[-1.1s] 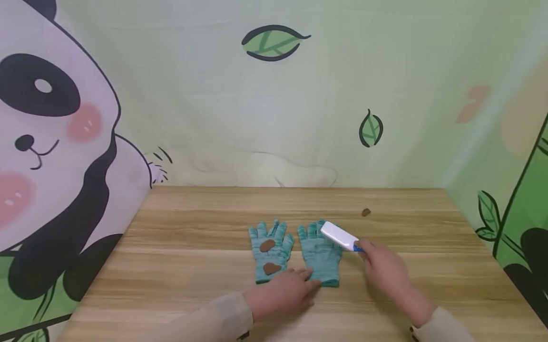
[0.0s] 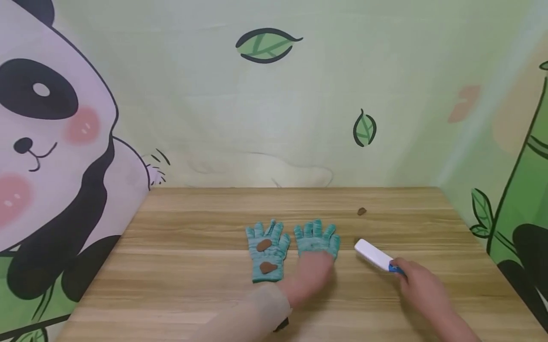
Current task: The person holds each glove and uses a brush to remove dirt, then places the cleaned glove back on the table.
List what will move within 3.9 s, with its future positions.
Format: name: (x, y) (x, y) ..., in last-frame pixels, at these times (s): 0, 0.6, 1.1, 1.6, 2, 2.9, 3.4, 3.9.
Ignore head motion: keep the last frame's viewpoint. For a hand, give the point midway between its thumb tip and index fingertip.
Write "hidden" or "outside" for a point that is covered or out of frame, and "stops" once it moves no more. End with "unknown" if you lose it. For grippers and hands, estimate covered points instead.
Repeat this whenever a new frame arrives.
teal knit glove: (317, 247) (319, 229) (312, 237) (312, 249) (316, 254) stops
white brush with blue handle: (379, 258) (388, 257) (387, 256) (383, 255) (382, 256) (369, 255) (360, 252) (347, 252)
brown mud patch: hidden hidden (320, 236) (322, 244) (326, 249) stops
brown mud patch: hidden (320, 233) (313, 244) (315, 262) (319, 269) (324, 270) hidden hidden
left hand: (320, 249) (312, 217) (300, 237) (305, 261) (308, 269) (309, 274) (325, 258) (324, 258)
right hand: (380, 262) (390, 262) (390, 261) (385, 261) (385, 262) (372, 260) (364, 257) (354, 254)

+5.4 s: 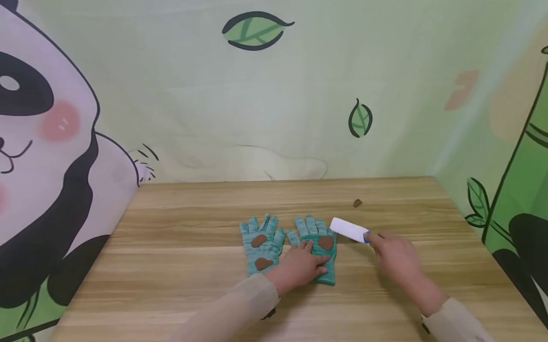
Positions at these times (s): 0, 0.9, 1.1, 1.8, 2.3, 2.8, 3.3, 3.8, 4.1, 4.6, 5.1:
white brush with blue handle: (355, 232) (344, 244) (346, 236) (345, 247) (347, 240) (354, 232) (351, 234) (347, 240) (345, 242) (340, 239) (347, 232)

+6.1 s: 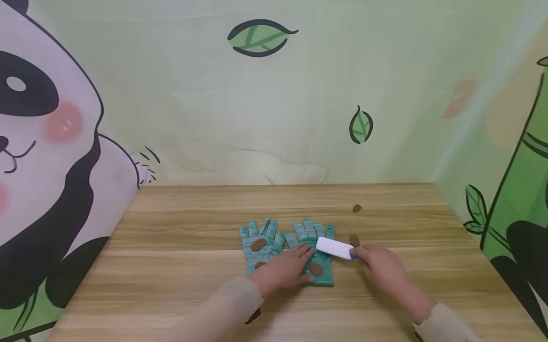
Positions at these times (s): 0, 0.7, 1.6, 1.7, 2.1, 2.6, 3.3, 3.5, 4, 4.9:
white brush with blue handle: (340, 249) (339, 241) (342, 240) (336, 248) (351, 237) (348, 240) (349, 236) (336, 251) (343, 242) (346, 244)

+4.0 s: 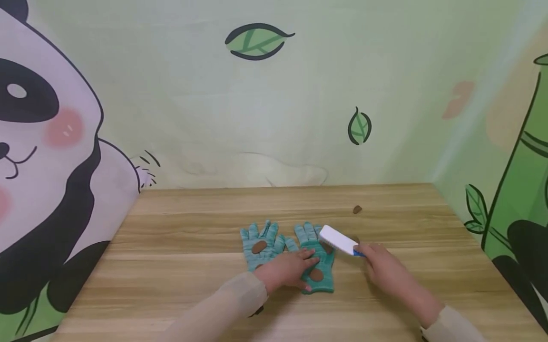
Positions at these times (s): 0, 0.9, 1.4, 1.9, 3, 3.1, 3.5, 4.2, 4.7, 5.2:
white brush with blue handle: (343, 243) (346, 245) (339, 250) (346, 240) (342, 247) (342, 253) (350, 247) (346, 246) (345, 248) (335, 259)
right hand: (349, 250) (351, 251) (345, 254) (353, 248) (349, 249) (348, 253) (354, 247) (351, 251) (350, 254) (342, 263)

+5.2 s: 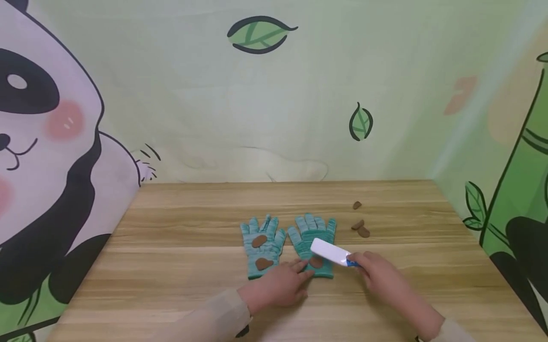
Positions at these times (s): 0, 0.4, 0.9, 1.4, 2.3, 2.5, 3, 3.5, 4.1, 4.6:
white brush with blue handle: (335, 254) (331, 267) (343, 252) (335, 254) (333, 260) (343, 243) (338, 250) (336, 255) (334, 259) (330, 263)

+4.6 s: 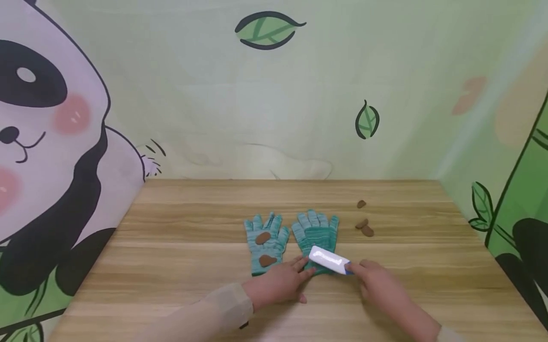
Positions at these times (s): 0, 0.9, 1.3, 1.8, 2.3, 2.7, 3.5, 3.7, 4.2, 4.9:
white brush with blue handle: (334, 261) (345, 252) (340, 255) (342, 253) (347, 252) (338, 259) (335, 257) (337, 260) (334, 262) (348, 252)

